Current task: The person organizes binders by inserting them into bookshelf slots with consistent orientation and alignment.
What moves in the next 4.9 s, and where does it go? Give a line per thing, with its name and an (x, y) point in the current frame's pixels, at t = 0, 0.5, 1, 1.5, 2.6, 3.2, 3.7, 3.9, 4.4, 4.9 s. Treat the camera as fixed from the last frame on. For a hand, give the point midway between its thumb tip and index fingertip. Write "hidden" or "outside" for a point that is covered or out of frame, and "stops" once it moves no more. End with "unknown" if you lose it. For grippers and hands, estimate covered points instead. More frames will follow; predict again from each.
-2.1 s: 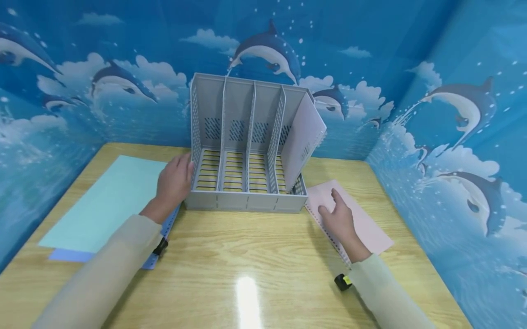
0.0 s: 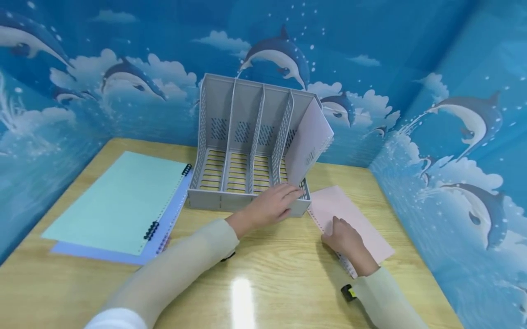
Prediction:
left hand: (297, 200) (302, 209) (311, 217) (315, 223) (316, 229) stops
right hand: (331, 228) (333, 231) (333, 232) (333, 233) (330, 245) (335, 253) (336, 253) (336, 253) (336, 252) (338, 246)

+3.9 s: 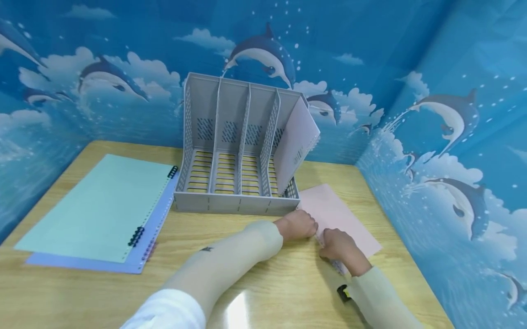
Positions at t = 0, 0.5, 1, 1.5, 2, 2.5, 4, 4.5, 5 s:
pink spiral notebook: (338, 221) (338, 221) (338, 220) (339, 221) (339, 220) (339, 218) (342, 212) (343, 206) (343, 197)
left hand: (308, 230) (306, 233) (307, 231) (307, 228) (310, 224) (316, 220) (325, 215) (327, 219) (323, 218)
right hand: (326, 251) (326, 250) (328, 244) (329, 244) (332, 242) (336, 232) (342, 224) (347, 216) (347, 213)

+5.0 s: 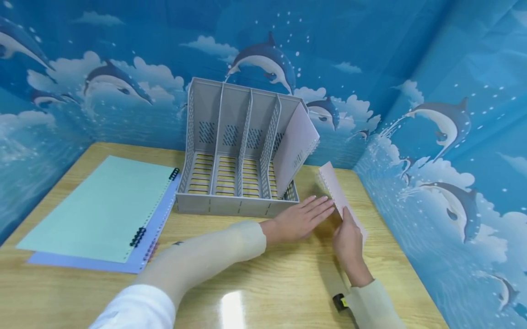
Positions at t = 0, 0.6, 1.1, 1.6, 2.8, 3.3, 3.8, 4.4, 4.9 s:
pink spiral notebook: (342, 199) (344, 189) (351, 184) (354, 183) (357, 179) (358, 177) (358, 174) (361, 171) (365, 165)
left hand: (322, 220) (307, 213) (294, 207) (279, 195) (222, 162) (196, 152) (185, 154) stops
right hand: (345, 215) (352, 208) (355, 204) (357, 205) (357, 202) (356, 201) (356, 200) (356, 198) (359, 195)

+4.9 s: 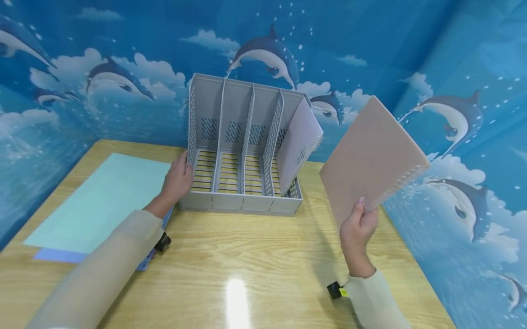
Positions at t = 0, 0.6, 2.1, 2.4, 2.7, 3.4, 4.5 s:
pink spiral notebook: (370, 162) (373, 154) (401, 138) (408, 134) (404, 127) (376, 123) (326, 117)
right hand: (364, 193) (363, 187) (380, 178) (382, 177) (378, 172) (353, 169) (313, 156)

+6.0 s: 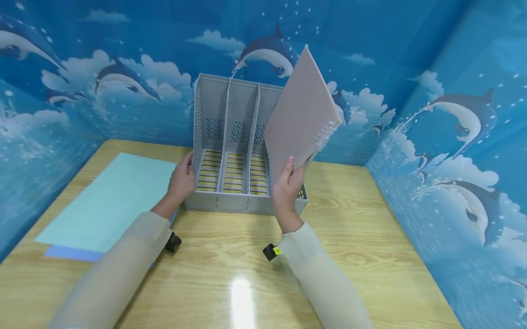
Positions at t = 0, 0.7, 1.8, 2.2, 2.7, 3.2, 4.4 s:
pink spiral notebook: (300, 120) (295, 125) (291, 127) (289, 131) (287, 132) (283, 132) (278, 131)
right hand: (295, 153) (291, 152) (287, 153) (286, 153) (285, 153) (282, 153) (280, 152)

